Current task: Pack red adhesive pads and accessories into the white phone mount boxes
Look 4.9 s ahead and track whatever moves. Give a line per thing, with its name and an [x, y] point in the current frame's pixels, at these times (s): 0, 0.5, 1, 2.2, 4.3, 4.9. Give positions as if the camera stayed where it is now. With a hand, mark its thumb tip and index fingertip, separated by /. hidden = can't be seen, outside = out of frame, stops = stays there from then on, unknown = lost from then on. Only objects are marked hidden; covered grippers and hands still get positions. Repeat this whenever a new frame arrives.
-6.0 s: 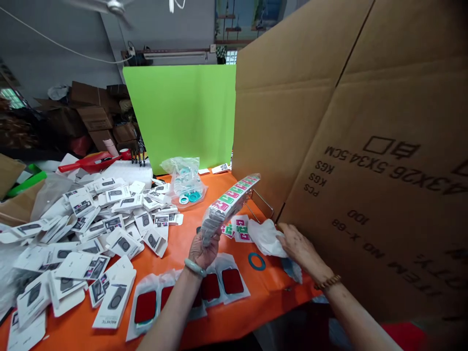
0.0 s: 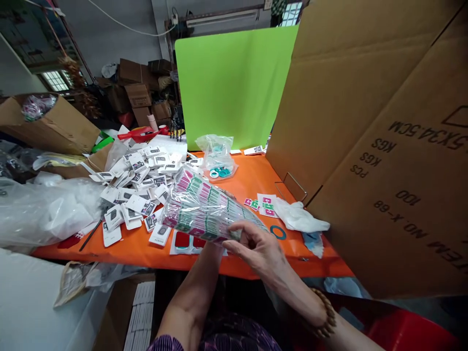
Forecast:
clear pack of pink and green wipe sachets: [208, 211] [253, 219] [244, 279] [255, 177] [259, 181] [262, 177]
right hand: [226, 240]/[227, 230] [251, 194]/[250, 202] [277, 274]/[277, 285] [263, 180]/[263, 186] [248, 202]/[244, 196] [262, 188]/[256, 183]

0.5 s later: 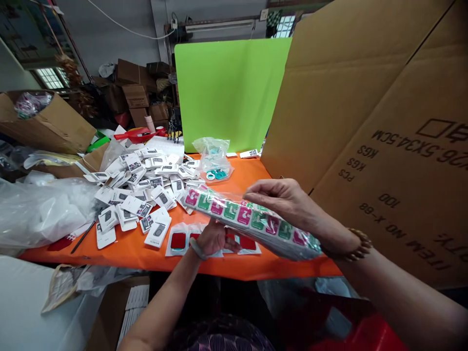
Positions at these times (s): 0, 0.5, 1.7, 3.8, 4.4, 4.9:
clear pack of pink and green wipe sachets: [249, 220] [240, 277] [250, 180] [254, 184] [257, 180] [252, 177]
right hand: [247, 196]/[246, 204] [271, 272]/[271, 283] [258, 183]/[258, 188] [243, 204]/[240, 198] [257, 190]/[251, 186] [268, 191]/[265, 191]

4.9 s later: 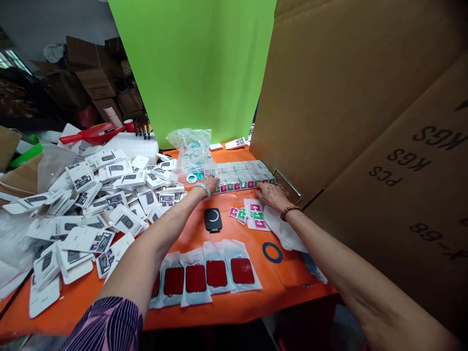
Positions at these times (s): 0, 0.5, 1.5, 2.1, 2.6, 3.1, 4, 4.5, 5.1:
white phone mount box: hidden [115, 271] [115, 271] [115, 271] [115, 273] outside outside outside outside
red adhesive pad in white sleeve: hidden [146, 285] [146, 285] [146, 285] [146, 285] [146, 285] [138, 295] [118, 320] outside
left hand: [213, 187]/[219, 183] [183, 212]/[189, 203] outside [88, 310]/[79, 297] [118, 289]/[107, 274] outside outside outside outside
right hand: [258, 192]/[256, 192] [274, 224]/[269, 221] [261, 310]/[257, 306] [238, 287]/[238, 280] [130, 269]/[129, 261] outside [138, 281]/[144, 274] [117, 313]/[127, 279] outside

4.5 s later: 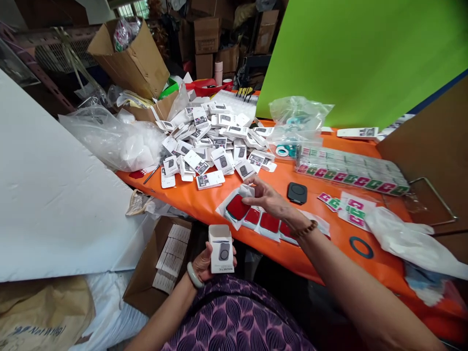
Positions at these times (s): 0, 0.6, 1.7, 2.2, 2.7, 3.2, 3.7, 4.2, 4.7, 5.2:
white phone mount box: [222, 251] [253, 276] [254, 280] [252, 280] [253, 281] [252, 287] [251, 285] [245, 264] [221, 208] [222, 207]
red adhesive pad in white sleeve: [237, 206] [255, 249] hidden hidden hidden hidden hidden hidden hidden hidden
left hand: [208, 242]/[233, 243] [239, 271]/[266, 270] [248, 273]/[236, 256] [246, 264]/[245, 269] [248, 263]/[241, 252] [248, 272]/[245, 270] [245, 266]/[243, 268] [241, 248]/[239, 243] [223, 200]/[225, 193] [224, 222]/[224, 222]
right hand: [243, 201]/[244, 188] [254, 241]/[246, 236] [253, 258]/[252, 258] [255, 274]/[250, 269] [261, 266]/[259, 254] [257, 274]/[253, 275] [253, 266]/[247, 267] [257, 255]/[249, 245] [303, 207]/[299, 204] [254, 173]/[254, 171]

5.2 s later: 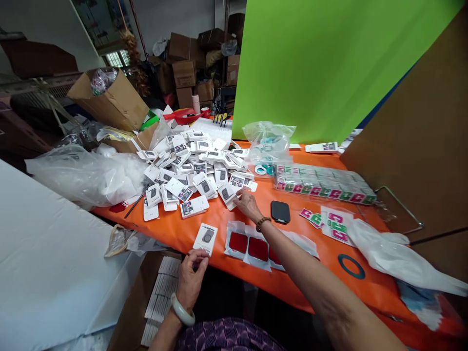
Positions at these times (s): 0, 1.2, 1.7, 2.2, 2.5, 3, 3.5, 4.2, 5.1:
white phone mount box: [229, 196] [215, 293] [220, 294] [248, 321] [249, 328] [249, 325] [248, 330] [251, 331] [252, 338]
red adhesive pad in white sleeve: [238, 242] [234, 240] [237, 241] [250, 289] hidden hidden hidden hidden hidden
left hand: [207, 258]/[208, 256] [202, 279]/[228, 286] [206, 285]/[233, 288] [235, 323]/[263, 315] [240, 336]/[264, 340] [240, 306]/[231, 289] [242, 305]/[243, 307] [243, 305]/[244, 309] [248, 306]/[245, 306]
right hand: [235, 196]/[235, 194] [231, 223]/[235, 227] [237, 235]/[229, 225] [248, 283]/[241, 270] [247, 310]/[237, 299] [252, 300]/[251, 294] [249, 318]/[245, 308] [253, 310]/[254, 315] [253, 305]/[255, 313]

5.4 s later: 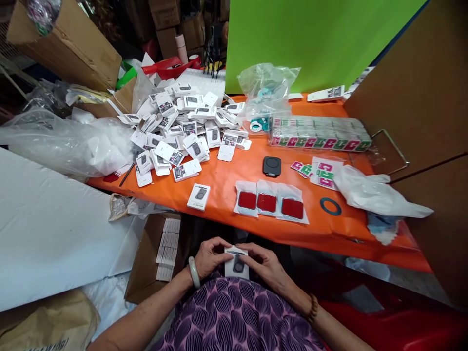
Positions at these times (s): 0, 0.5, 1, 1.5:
white phone mount box: [237, 263] [205, 200] [204, 196] [186, 184]
white phone mount box: [186, 170] [186, 170] [187, 169] [233, 172]
left hand: [236, 258]/[234, 251] [202, 189]/[206, 185] [218, 210]/[203, 186] [193, 191]/[186, 177]
right hand: [241, 257]/[236, 250] [222, 182]/[222, 180] [198, 164]/[202, 162] [253, 169]/[259, 165]

